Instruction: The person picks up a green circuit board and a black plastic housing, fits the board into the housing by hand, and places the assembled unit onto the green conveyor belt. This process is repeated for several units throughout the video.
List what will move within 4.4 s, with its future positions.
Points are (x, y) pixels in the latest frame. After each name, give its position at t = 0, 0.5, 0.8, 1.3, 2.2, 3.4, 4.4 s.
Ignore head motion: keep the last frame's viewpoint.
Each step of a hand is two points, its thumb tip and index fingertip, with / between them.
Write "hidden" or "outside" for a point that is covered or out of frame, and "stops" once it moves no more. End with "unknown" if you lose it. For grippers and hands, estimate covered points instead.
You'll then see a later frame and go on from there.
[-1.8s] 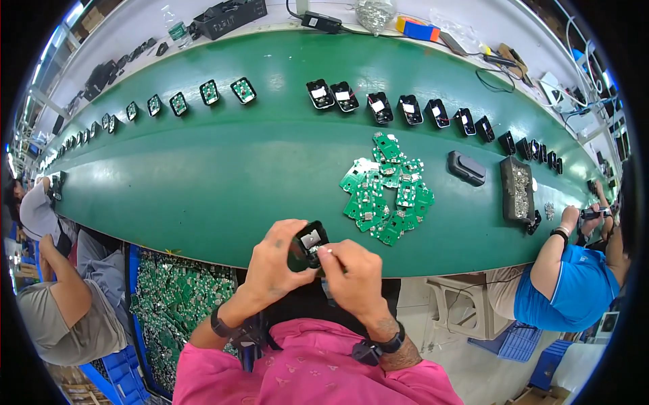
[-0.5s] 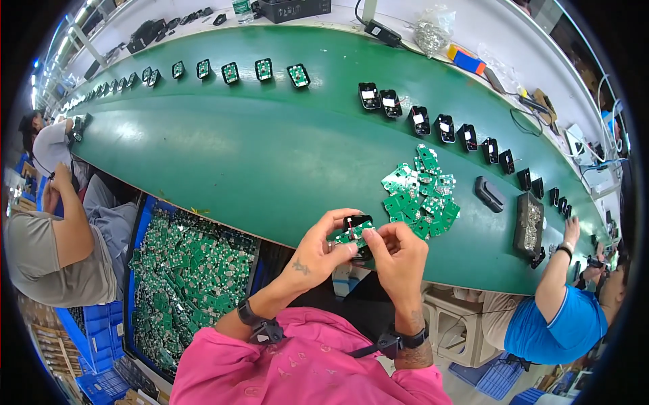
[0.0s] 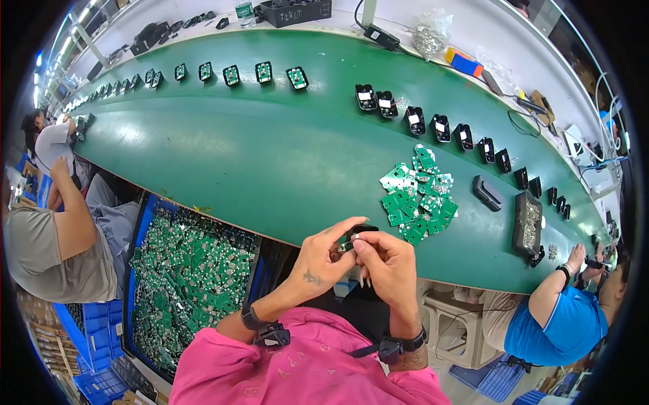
black plastic housing: (362, 239) (361, 229) (368, 236) (368, 242) (368, 238) (366, 246) (362, 218)
green circuit board: (348, 244) (358, 244) (361, 254) (364, 261) (366, 251) (366, 246) (362, 216)
left hand: (352, 251)/(358, 220) (350, 251)/(359, 204) (352, 262)/(371, 218) (351, 268)/(377, 231) (369, 264)/(370, 218) (357, 248)/(361, 222) (352, 216)/(357, 201)
right hand: (358, 243)/(355, 239) (371, 254)/(374, 252) (371, 265)/(376, 264) (370, 270)/(373, 271) (370, 260)/(374, 263) (368, 242)/(374, 219) (366, 216)/(368, 198)

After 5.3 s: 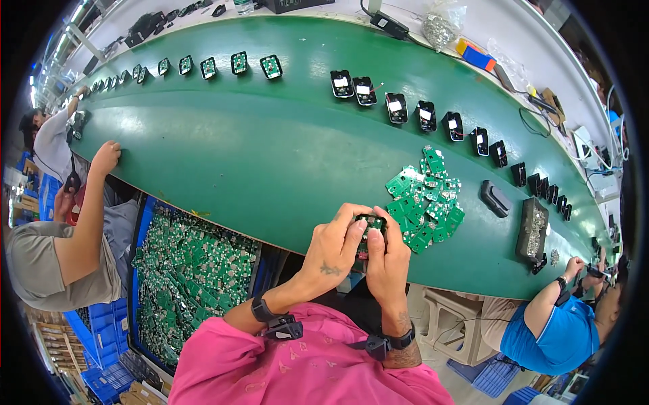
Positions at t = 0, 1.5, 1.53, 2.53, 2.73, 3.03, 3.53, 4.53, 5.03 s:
black plastic housing: (370, 234) (310, 70) stops
green circuit board: (370, 233) (310, 69) stops
black plastic housing: (342, 84) (367, 108) (370, 119) (374, 253) (383, 259) (390, 265) (408, 283) (406, 276) (415, 277)
green circuit board: hidden hidden hidden (416, 217) (382, 250) (386, 257) (383, 250) (386, 258) (392, 259)
left hand: (361, 222)/(364, 207) (350, 140)/(337, 96) (352, 153)/(339, 107) (366, 270)/(369, 218) (371, 272)/(373, 222) (371, 271)/(374, 222) (380, 266)/(390, 235) (386, 265)/(389, 232) (385, 268)/(385, 230)
right hand: (375, 229)/(379, 207) (416, 196)/(428, 185) (414, 194)/(426, 182) (424, 227)/(426, 239) (402, 253)/(407, 264) (402, 259)/(409, 269) (398, 254)/(407, 258) (401, 261)/(406, 256) (399, 271)/(396, 266)

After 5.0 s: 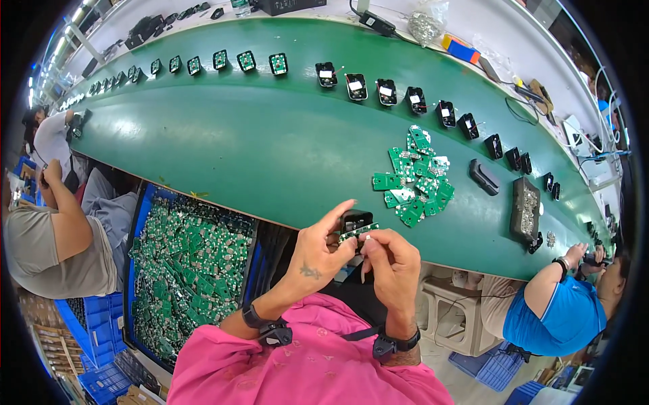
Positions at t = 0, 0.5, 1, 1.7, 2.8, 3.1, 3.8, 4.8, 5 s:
black plastic housing: (356, 226) (364, 229) (371, 235) (376, 243) (382, 250) (386, 247) (293, 73) (291, 65) (291, 65)
green circuit board: (358, 232) (364, 245) (369, 251) (372, 252) (383, 251) (386, 247) (293, 72) (291, 64) (291, 64)
black plastic housing: (326, 74) (326, 74) (326, 74) (326, 74) (326, 74) (326, 74) (326, 74) (367, 208) (355, 221)
left hand: (352, 242)/(352, 204) (350, 252)/(358, 195) (358, 257)/(368, 201) (373, 262)/(380, 220) (368, 254)/(379, 223) (373, 245)/(379, 220) (286, 73)/(287, 65) (344, 241)/(358, 197) (343, 250)/(348, 205)
right hand: (365, 243)/(361, 238) (374, 254)/(378, 254) (373, 257)/(377, 258) (382, 250)/(383, 252) (384, 245)/(395, 257) (383, 239)/(389, 227) (347, 211)/(353, 198) (368, 207)/(371, 211) (376, 205)/(387, 202)

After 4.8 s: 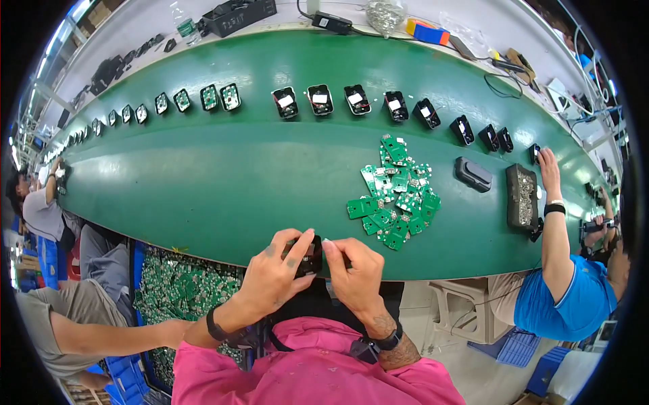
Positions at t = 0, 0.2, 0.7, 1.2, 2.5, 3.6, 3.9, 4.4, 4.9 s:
black plastic housing: (307, 255) (302, 266) (288, 257) (309, 264) (332, 275) (339, 260) (343, 264) (352, 271) (352, 266)
green circuit board: (362, 208) (362, 208) (362, 208) (369, 232) (344, 267) (344, 269) (345, 276) (348, 285) (350, 279)
left hand: (310, 276)/(312, 232) (312, 284)/(306, 241) (306, 271)/(286, 229) (329, 280)/(308, 233) (343, 288)/(327, 242) (340, 274)/(331, 240) (338, 279)/(335, 244) (341, 286)/(353, 250) (342, 284)/(347, 245)
right hand: (324, 242)/(329, 244) (333, 237)/(347, 231) (347, 230)/(354, 208) (385, 240)/(377, 219) (355, 267)/(350, 248) (358, 274)/(356, 273) (356, 284)/(359, 285) (363, 290)/(367, 288) (362, 285)/(362, 283)

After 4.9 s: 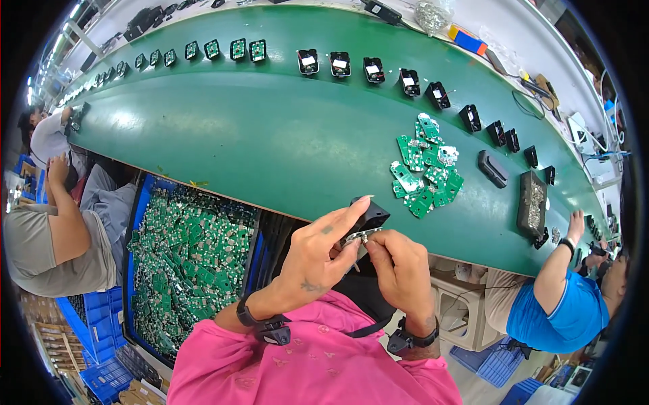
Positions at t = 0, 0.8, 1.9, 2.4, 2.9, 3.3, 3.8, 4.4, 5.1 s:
black plastic housing: (368, 217) (356, 217) (368, 220) (364, 228) (362, 217) (280, 86) (261, 53) stops
green circuit board: (361, 235) (355, 231) (361, 239) (365, 229) (362, 216) (280, 85) (261, 52) stops
black plastic housing: (308, 62) (308, 62) (308, 62) (308, 62) (308, 62) (308, 62) (308, 62) (373, 157) (347, 172)
green circuit board: (405, 176) (405, 176) (405, 176) (405, 176) (405, 176) (405, 176) (405, 176) (405, 176) (415, 185)
left hand: (351, 241)/(364, 199) (348, 240)/(352, 197) (356, 233)/(366, 202) (354, 238)/(363, 206) (353, 218)/(359, 195) (275, 87)/(276, 75) (287, 72)/(274, 32) (329, 212)/(336, 174) (352, 228)/(350, 185)
right hand: (371, 246)/(372, 244) (370, 237)/(374, 237) (368, 237)/(374, 247) (370, 229)/(381, 241) (368, 216)/(371, 191) (340, 189)/(349, 173) (334, 201)/(337, 194) (333, 198)/(338, 197) (426, 183)/(422, 192)

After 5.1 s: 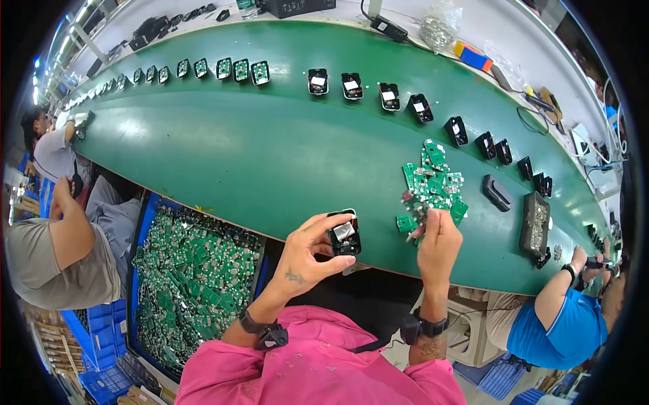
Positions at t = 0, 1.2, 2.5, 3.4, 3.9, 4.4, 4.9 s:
black plastic housing: (344, 233) (362, 246) (374, 246) (371, 234) (363, 226) (364, 226) (364, 240)
green circuit board: (415, 214) (377, 249) (365, 246) stops
left hand: (350, 261)/(349, 217) (362, 277)/(363, 252) (369, 256)/(371, 226) (361, 250)/(363, 220) (356, 251)/(358, 216) (358, 251)/(368, 219) (362, 260)/(359, 218)
right hand: (427, 212)/(422, 222) (393, 231)/(397, 254) (375, 243)/(376, 240) (376, 249)/(374, 243) (374, 251)/(376, 249) (372, 251)/(374, 250) (380, 247)/(380, 249)

